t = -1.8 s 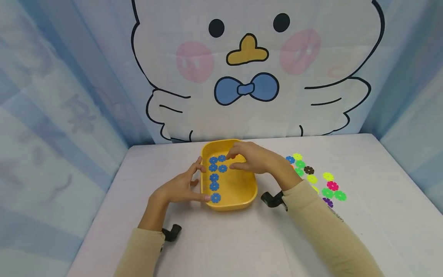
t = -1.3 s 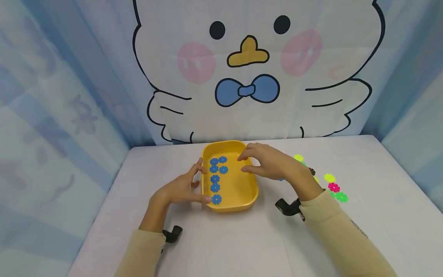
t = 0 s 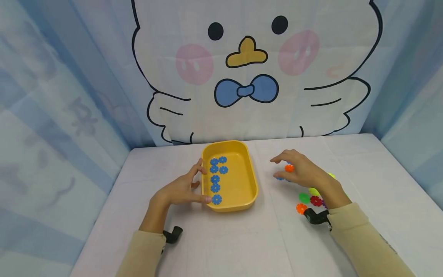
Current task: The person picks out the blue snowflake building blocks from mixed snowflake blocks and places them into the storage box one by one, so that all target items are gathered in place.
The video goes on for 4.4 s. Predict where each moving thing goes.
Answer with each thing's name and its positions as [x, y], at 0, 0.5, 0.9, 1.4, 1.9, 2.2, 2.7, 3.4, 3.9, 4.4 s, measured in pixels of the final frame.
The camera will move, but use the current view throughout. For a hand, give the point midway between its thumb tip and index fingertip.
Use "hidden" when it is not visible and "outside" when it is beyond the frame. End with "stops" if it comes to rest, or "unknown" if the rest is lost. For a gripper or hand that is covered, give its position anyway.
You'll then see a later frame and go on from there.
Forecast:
blue snowflake block: [279, 178] [279, 178] [279, 178] [279, 178] [278, 176] [278, 176] [279, 177] [276, 172] [271, 166] [263, 160]
right hand: [273, 169] [278, 173] [280, 175] [279, 176] [278, 176] [276, 177] [277, 179] [275, 175] [269, 170] [262, 163]

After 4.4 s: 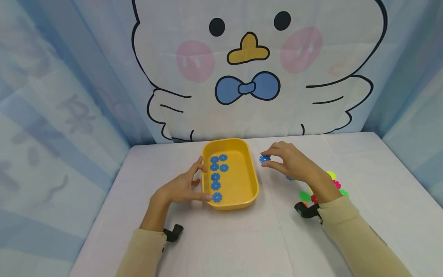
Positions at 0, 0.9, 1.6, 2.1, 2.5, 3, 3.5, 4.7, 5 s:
blue snowflake block: [264, 158] [241, 159] [228, 163] [223, 163] [223, 165] [224, 172] [225, 174] [225, 178] [225, 178]
right hand: [263, 162] [239, 162] [227, 165] [221, 164] [221, 168] [222, 173] [223, 175] [224, 171] [231, 171]

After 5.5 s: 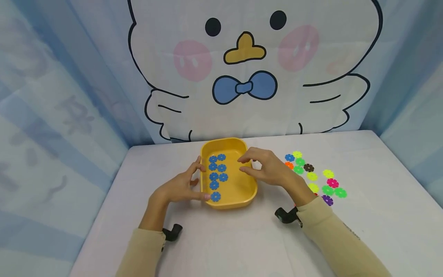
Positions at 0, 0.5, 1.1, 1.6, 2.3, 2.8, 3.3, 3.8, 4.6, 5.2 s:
right hand: [241, 167] [256, 165] [274, 167] [284, 169] [289, 173] [288, 175] [286, 175] [285, 175] [288, 181] [288, 180]

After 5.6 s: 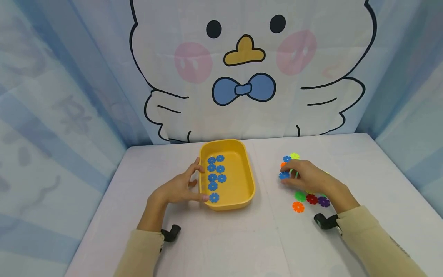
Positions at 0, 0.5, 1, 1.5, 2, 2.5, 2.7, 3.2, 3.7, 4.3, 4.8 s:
blue snowflake block: [284, 175] [277, 171] [270, 167] [260, 165] [254, 163] [245, 164] [241, 164] [231, 166] [223, 168] [220, 178] [222, 184]
right hand: [282, 179] [274, 173] [268, 170] [258, 168] [253, 166] [243, 167] [238, 167] [229, 169] [221, 171] [219, 180] [222, 188]

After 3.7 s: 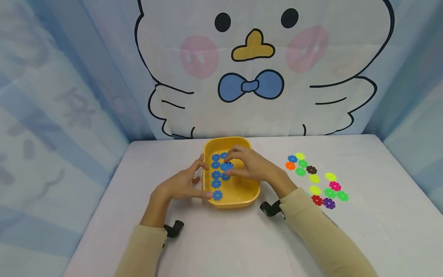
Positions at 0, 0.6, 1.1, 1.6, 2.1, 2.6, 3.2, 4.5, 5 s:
blue snowflake block: [228, 167] [224, 177] [227, 183] stops
right hand: [226, 170] [223, 179] [226, 187] [225, 186] [224, 183] [223, 180] [225, 170] [257, 161] [274, 161]

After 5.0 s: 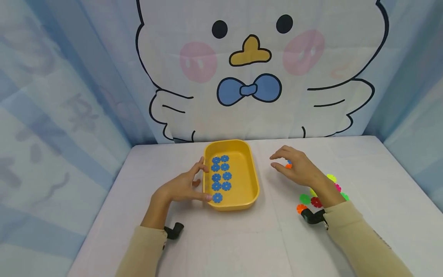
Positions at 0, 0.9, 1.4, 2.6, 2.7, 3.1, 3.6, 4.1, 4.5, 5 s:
blue snowflake block: [290, 162] [290, 162] [290, 162] [291, 162] [291, 161] [291, 163] [290, 163] [287, 162] [283, 163] [277, 164]
right hand: [272, 163] [288, 160] [291, 161] [292, 162] [292, 161] [290, 164] [290, 164] [288, 164] [284, 167] [278, 168]

